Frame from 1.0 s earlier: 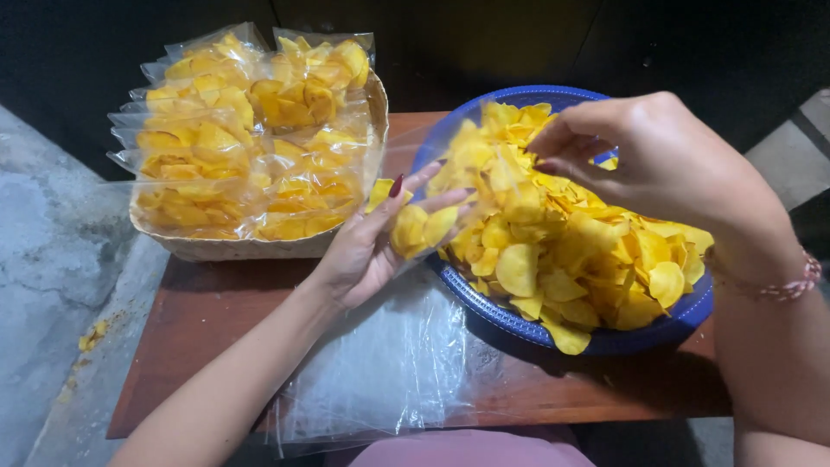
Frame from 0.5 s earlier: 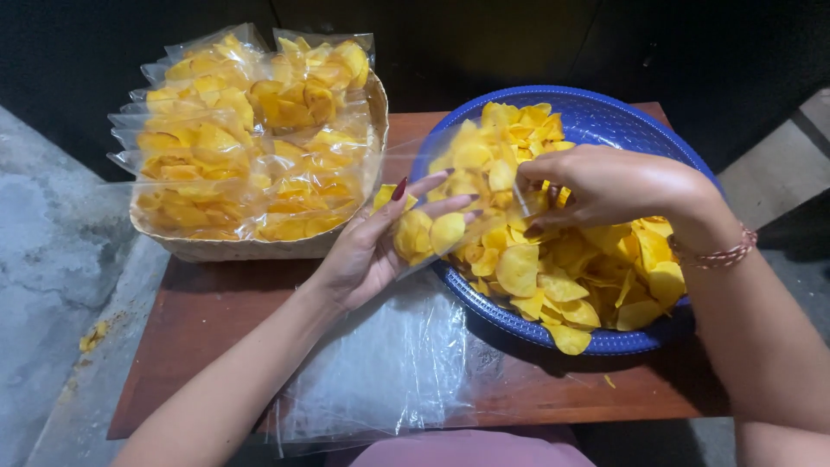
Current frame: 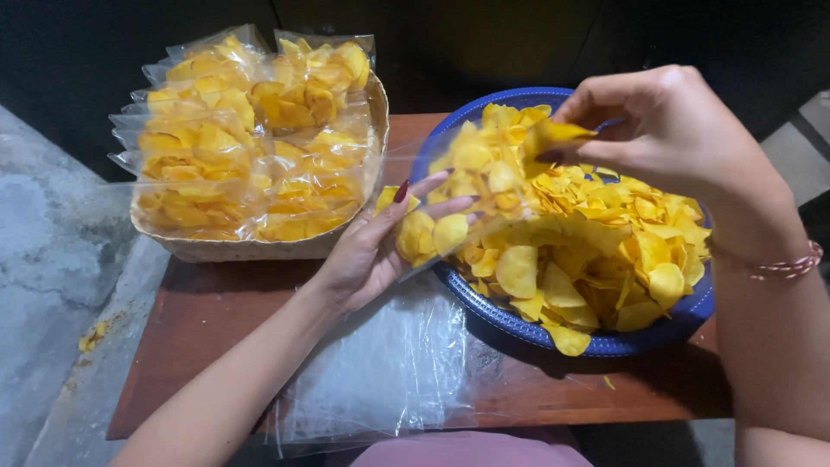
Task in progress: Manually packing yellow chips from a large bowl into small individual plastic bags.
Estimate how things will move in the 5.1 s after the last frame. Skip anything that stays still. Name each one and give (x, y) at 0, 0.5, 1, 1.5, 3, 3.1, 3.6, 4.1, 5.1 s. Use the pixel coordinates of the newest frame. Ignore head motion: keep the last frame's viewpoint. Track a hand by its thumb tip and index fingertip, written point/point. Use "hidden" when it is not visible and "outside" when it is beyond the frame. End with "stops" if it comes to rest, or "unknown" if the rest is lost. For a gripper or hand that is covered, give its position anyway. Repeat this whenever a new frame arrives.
clear plastic bag with chips: (441, 205) (443, 234) (448, 237) (442, 245) (424, 188) (422, 188) (438, 208) (433, 247) (427, 234)
pinch of yellow chips: (555, 136) (464, 185) (445, 190) (437, 211) hidden hidden hidden hidden hidden
pinch of yellow chips: hidden hidden hidden hidden hidden hidden (517, 142) (448, 196) (411, 202)
left hand: (408, 197)/(443, 174) (425, 227)/(449, 219) (431, 237)/(452, 233) (428, 222)/(463, 205) (407, 204)/(431, 164) (404, 200)/(428, 160) (428, 221)/(455, 183) (436, 248)/(453, 222) (437, 226)/(478, 208)
right hand: (546, 163)/(554, 142) (487, 197)/(470, 181) (458, 194)/(458, 168) (450, 203)/(459, 191) (520, 195)/(500, 153) (531, 189)/(505, 155) (512, 179)/(502, 142) (467, 221)/(451, 183) (484, 179)/(456, 167)

